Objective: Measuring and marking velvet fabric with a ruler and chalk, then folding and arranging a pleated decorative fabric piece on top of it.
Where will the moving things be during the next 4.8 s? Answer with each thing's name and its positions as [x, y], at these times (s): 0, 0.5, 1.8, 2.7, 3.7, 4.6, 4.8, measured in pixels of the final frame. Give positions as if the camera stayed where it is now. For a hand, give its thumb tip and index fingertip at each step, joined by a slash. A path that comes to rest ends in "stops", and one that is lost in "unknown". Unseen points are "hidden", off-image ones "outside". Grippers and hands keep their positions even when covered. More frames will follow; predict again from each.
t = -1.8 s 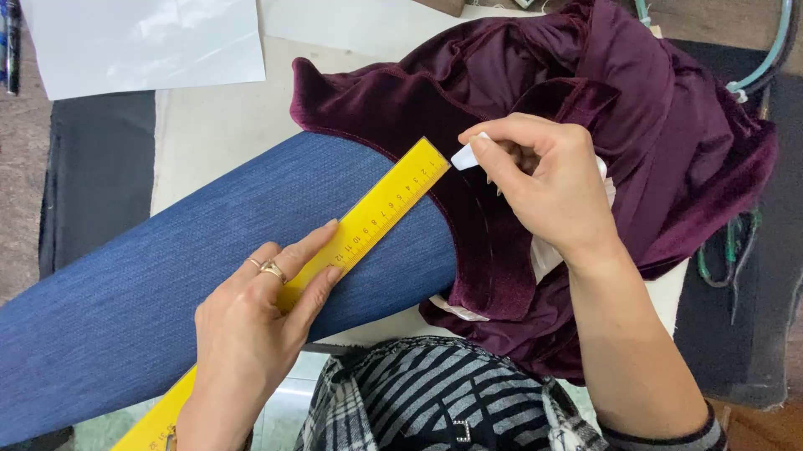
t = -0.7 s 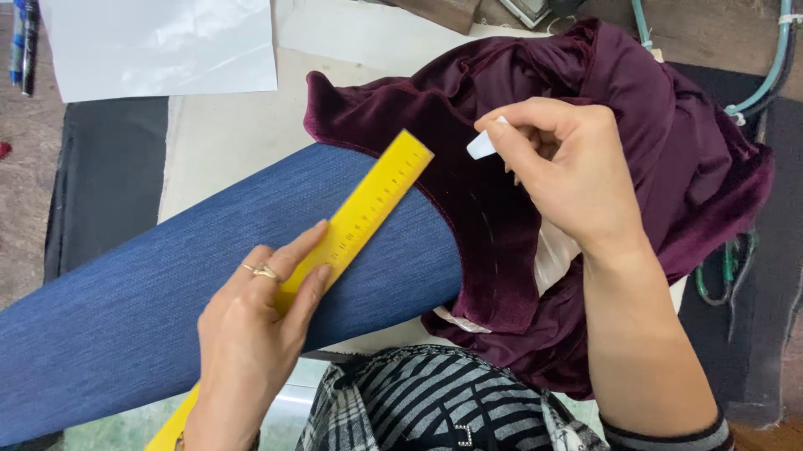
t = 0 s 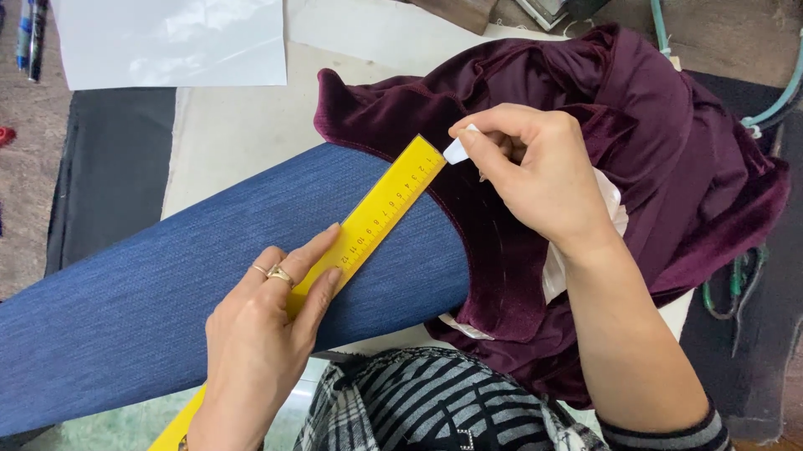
yellow ruler: [341, 253] [341, 254] [325, 247] [327, 245] [225, 85] [214, 137] [214, 137]
white tailor's chalk: [458, 149] [448, 143] [441, 123] [424, 122] [514, 145] [515, 183] [543, 202]
burgundy velvet garment: [627, 175] [627, 175] [627, 175] [627, 175] [627, 175] [656, 140] [653, 160]
left hand: [330, 275]/[329, 225] [332, 274]/[331, 227] [315, 270]/[313, 221] [317, 267]/[315, 218] [249, 109]/[242, 50] [345, 129]/[372, 90] [397, 111]/[421, 97]
right hand: [462, 135]/[449, 136] [449, 124]/[440, 132] [444, 106]/[434, 110] [419, 104]/[416, 115] [527, 138]/[523, 147] [526, 178]/[521, 173] [557, 195]/[549, 195]

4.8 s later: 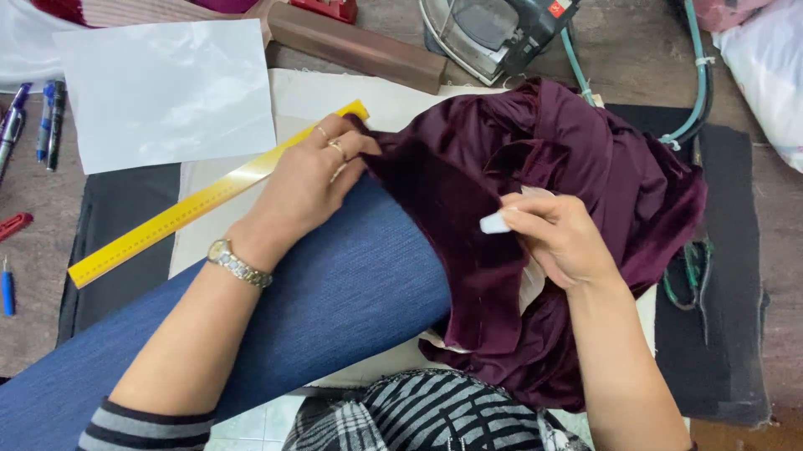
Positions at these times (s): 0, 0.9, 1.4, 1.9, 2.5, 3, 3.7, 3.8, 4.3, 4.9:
white tailor's chalk: [496, 223] [528, 346] [526, 332] [492, 380] [496, 226] [476, 161] [494, 221] [501, 245] [493, 298] [495, 287]
burgundy velvet garment: [552, 178] [583, 242] [586, 236] [560, 234] [516, 293] [495, 234] [511, 289] [511, 289] [543, 247] [545, 228]
left hand: [365, 163]/[382, 151] [400, 176]/[399, 153] [385, 159]/[385, 147] [341, 180]/[325, 190] [341, 195]/[364, 169] [350, 161]/[349, 162] [412, 249]/[411, 186] [435, 311]/[458, 257] [422, 364]/[413, 356] [433, 353]/[419, 335]
right hand: [506, 215]/[500, 216] [531, 342]/[525, 347] [531, 328]/[526, 333] [491, 370]/[513, 379] [503, 216]/[489, 223] [480, 148]/[473, 161] [499, 209]/[489, 220] [510, 234]/[506, 248] [494, 290]/[485, 301] [501, 275]/[491, 280]

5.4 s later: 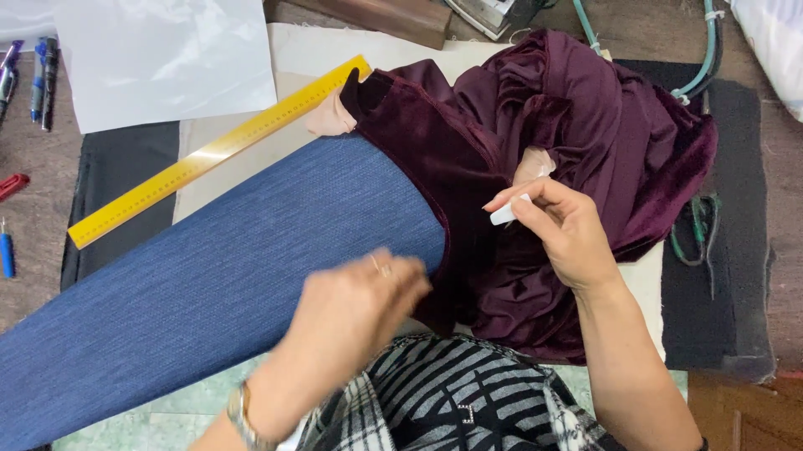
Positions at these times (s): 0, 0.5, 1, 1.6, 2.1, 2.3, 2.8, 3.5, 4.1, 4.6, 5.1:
yellow ruler: [222, 149] [222, 149] [222, 149] [222, 149] [222, 149] [222, 149] [222, 149] [291, 109] [297, 101] [283, 60] [340, 239]
white tailor's chalk: [504, 213] [504, 237] [493, 259] [491, 261] [488, 263] [488, 263] [535, 188] [514, 186] [511, 188] [525, 178] [494, 179]
burgundy velvet garment: [558, 169] [560, 182] [559, 185] [562, 187] [561, 188] [560, 188] [564, 147] stops
left hand: [424, 286]/[417, 279] [377, 138]/[388, 144] [446, 273]/[425, 251] [441, 274]/[426, 256] [444, 285]/[428, 261] [442, 285]/[423, 254] [478, 226]/[463, 146] [293, 129]/[286, 90] [294, 112]/[290, 98] [304, 62]/[269, 95] [359, 241]/[376, 196]
right hand: [512, 201]/[499, 209] [505, 223]/[498, 236] [491, 247]/[485, 262] [489, 250]/[482, 264] [484, 249]/[479, 260] [486, 251]/[473, 260] [545, 175]/[541, 188] [523, 174]/[520, 179] [522, 178]/[513, 179] [534, 170]/[528, 176] [501, 174]/[493, 173]

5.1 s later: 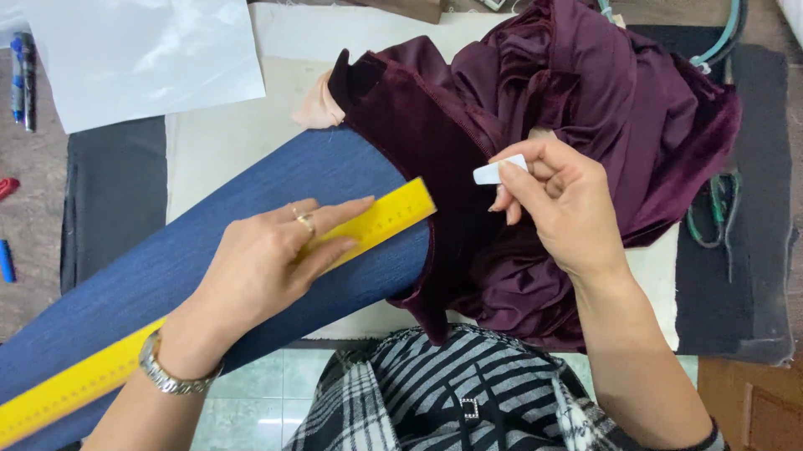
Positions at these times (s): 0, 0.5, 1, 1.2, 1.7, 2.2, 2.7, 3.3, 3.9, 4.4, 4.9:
yellow ruler: [331, 241] [348, 227] [351, 222] [216, 254] [210, 265] [209, 265] [205, 269] [205, 294] [203, 303] [200, 300] [193, 301]
white tailor's chalk: [493, 173] [487, 179] [484, 184] [485, 183] [479, 186] [476, 189] [468, 188] [486, 193] [470, 171] [465, 168] [462, 168]
left hand: [349, 245]/[365, 196] [364, 223]/[385, 188] [368, 221]/[391, 187] [365, 211]/[391, 179] [362, 213]/[390, 182] [361, 212]/[388, 183] [363, 217]/[387, 184] [361, 208]/[377, 175] [358, 208]/[372, 177] [356, 207]/[374, 176] [352, 204]/[368, 172]
right hand: [501, 167]/[492, 165] [496, 174]/[484, 169] [492, 180]/[485, 173] [494, 179]/[486, 173] [487, 183]/[482, 174] [483, 186]/[476, 178] [474, 182]/[467, 175] [492, 184]/[480, 181] [478, 165]/[469, 156] [472, 160]/[462, 153] [471, 160]/[461, 154]

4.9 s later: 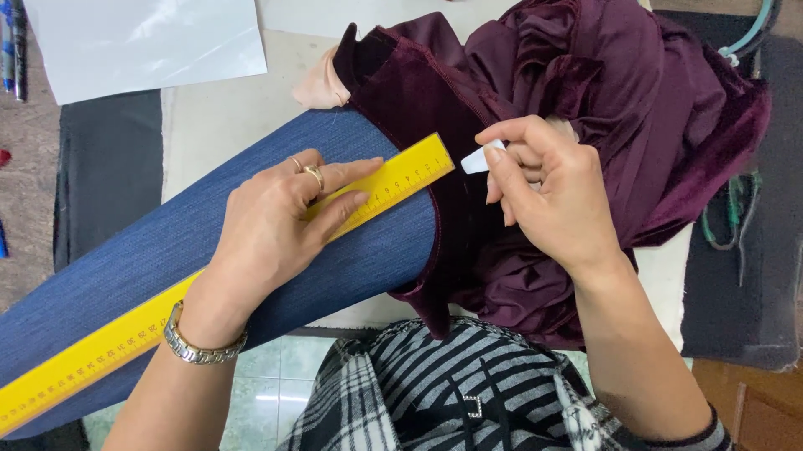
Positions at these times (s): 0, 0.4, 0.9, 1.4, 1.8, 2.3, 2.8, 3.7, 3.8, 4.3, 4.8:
yellow ruler: [186, 293] [170, 315] [183, 291] [195, 282] [196, 280] [196, 286] [197, 290] [185, 302] stops
white tailor's chalk: [478, 160] [467, 153] [453, 151] [498, 131] [484, 142] [471, 153] [462, 150] [454, 128] [452, 128] [442, 124] [456, 138]
left hand: [358, 195]/[375, 161] [344, 172]/[357, 140] [346, 174]/[358, 143] [357, 193]/[377, 164] [359, 192]/[378, 164] [358, 195]/[376, 165] [361, 197]/[377, 167] [346, 180]/[361, 152] [346, 180]/[362, 155] [347, 181]/[362, 155] [337, 173]/[354, 147]
right hand: [488, 153]/[477, 145] [481, 152]/[472, 137] [465, 152]/[457, 137] [511, 126]/[506, 115] [496, 139]/[489, 127] [481, 141]/[466, 139] [469, 140]/[454, 138] [460, 120]/[449, 113] [458, 120]/[447, 114] [449, 113]/[436, 111] [457, 120]/[444, 128]

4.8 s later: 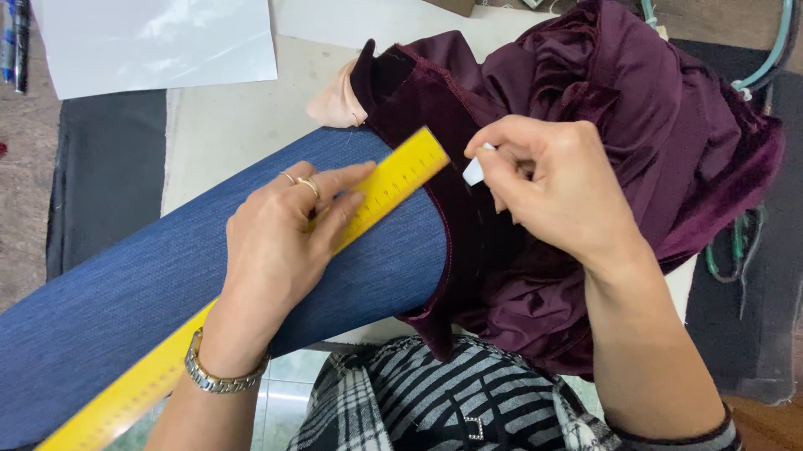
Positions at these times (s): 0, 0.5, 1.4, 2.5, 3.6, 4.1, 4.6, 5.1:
yellow ruler: [187, 333] [182, 335] [184, 328] [165, 328] [168, 319] [158, 319] [154, 311] [154, 308]
white tailor's chalk: [476, 169] [456, 129] [433, 128] [441, 113] [412, 102] [429, 107] [402, 76] [400, 83]
left hand: [351, 196]/[369, 169] [342, 184]/[359, 159] [344, 183]/[361, 160] [316, 166]/[334, 141] [322, 166]/[339, 142] [313, 161]/[329, 133] [305, 148]/[321, 125] [304, 151]/[319, 130]
right hand: [478, 151]/[463, 158] [465, 112]/[449, 113] [438, 112]/[422, 117] [447, 91]/[431, 99] [417, 83]/[402, 89] [436, 83]/[420, 99] [407, 54]/[394, 61] [404, 62]/[393, 68]

